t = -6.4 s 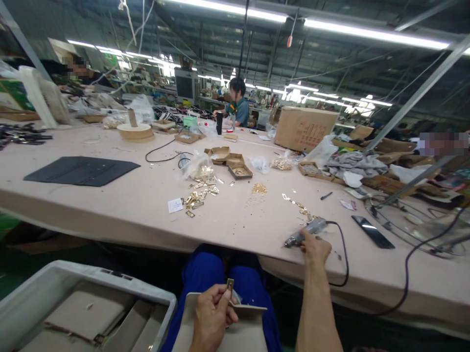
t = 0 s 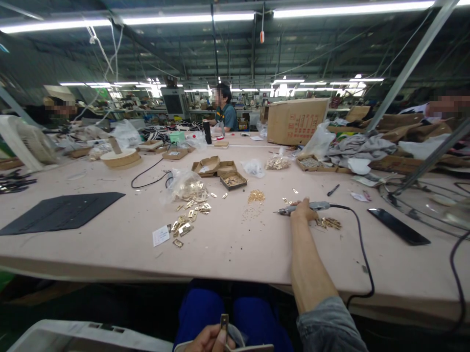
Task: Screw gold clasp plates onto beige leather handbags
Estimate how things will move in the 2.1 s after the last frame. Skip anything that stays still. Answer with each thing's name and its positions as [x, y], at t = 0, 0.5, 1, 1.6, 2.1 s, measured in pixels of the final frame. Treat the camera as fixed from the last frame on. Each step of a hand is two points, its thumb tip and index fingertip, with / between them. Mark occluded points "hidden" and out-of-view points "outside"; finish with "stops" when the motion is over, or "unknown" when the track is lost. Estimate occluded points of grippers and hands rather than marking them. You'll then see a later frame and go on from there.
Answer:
gray corded electric screwdriver: [305, 207] [314, 238] [292, 339] outside outside
gold clasp plate: hidden [226, 333] outside outside outside
right hand: [307, 197]/[309, 204] [309, 219]/[308, 227] [270, 311]/[274, 319] [248, 334]/[250, 349] outside

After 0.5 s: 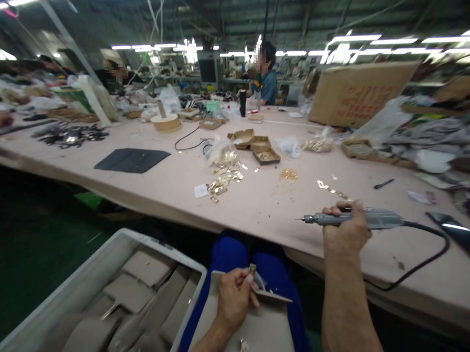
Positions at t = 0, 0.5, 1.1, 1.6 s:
gray corded electric screwdriver: [354, 219] [321, 284] [305, 294] [294, 296]
beige leather handbag: [246, 323] outside outside outside
gold clasp plate: [253, 270] [256, 283] [254, 287] [253, 289]
left hand: [256, 273]/[258, 284] [258, 287]/[261, 300] [258, 291]/[261, 304] [259, 295]/[262, 309]
right hand: [354, 201]/[349, 208] [303, 260]/[304, 267] [283, 268]/[282, 279] [263, 277]/[270, 281]

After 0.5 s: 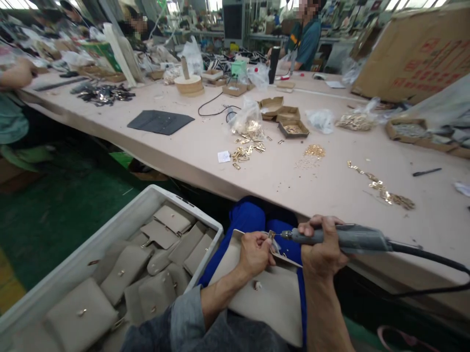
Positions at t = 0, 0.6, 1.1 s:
gray corded electric screwdriver: [342, 238] [325, 242] [315, 241]
right hand: [327, 218]/[326, 225] [307, 220]/[303, 230] [288, 224]/[292, 229]

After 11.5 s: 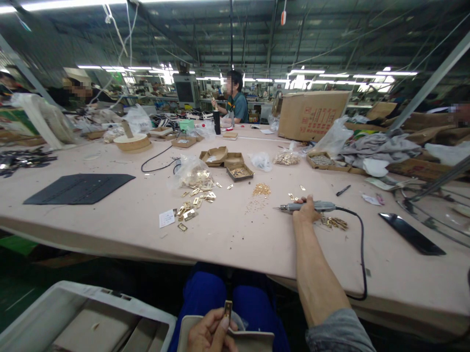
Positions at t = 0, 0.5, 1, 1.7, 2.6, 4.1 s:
gray corded electric screwdriver: [308, 207] [312, 212] [295, 289] [279, 309] [282, 311] [213, 302]
beige leather handbag: hidden [227, 348] outside outside outside outside
gold clasp plate: hidden [227, 308] [225, 326] [226, 325] [226, 324] [220, 335]
right hand: [312, 192]/[312, 202] [317, 195]/[315, 204] [291, 266]/[294, 269] [270, 286]/[275, 289] [273, 288]/[279, 291] [186, 322]/[197, 313]

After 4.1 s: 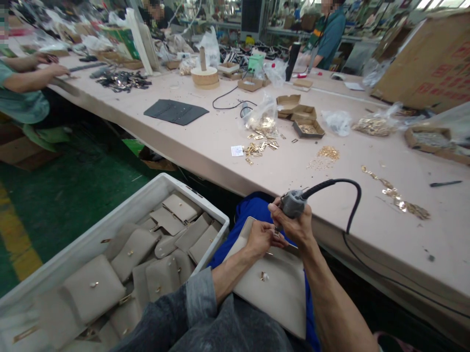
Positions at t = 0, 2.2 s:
gray corded electric screwdriver: [291, 205] [380, 209]
left hand: [279, 232]/[281, 236] [265, 242]/[270, 242]
right hand: [270, 208]/[274, 208] [391, 195]/[389, 203]

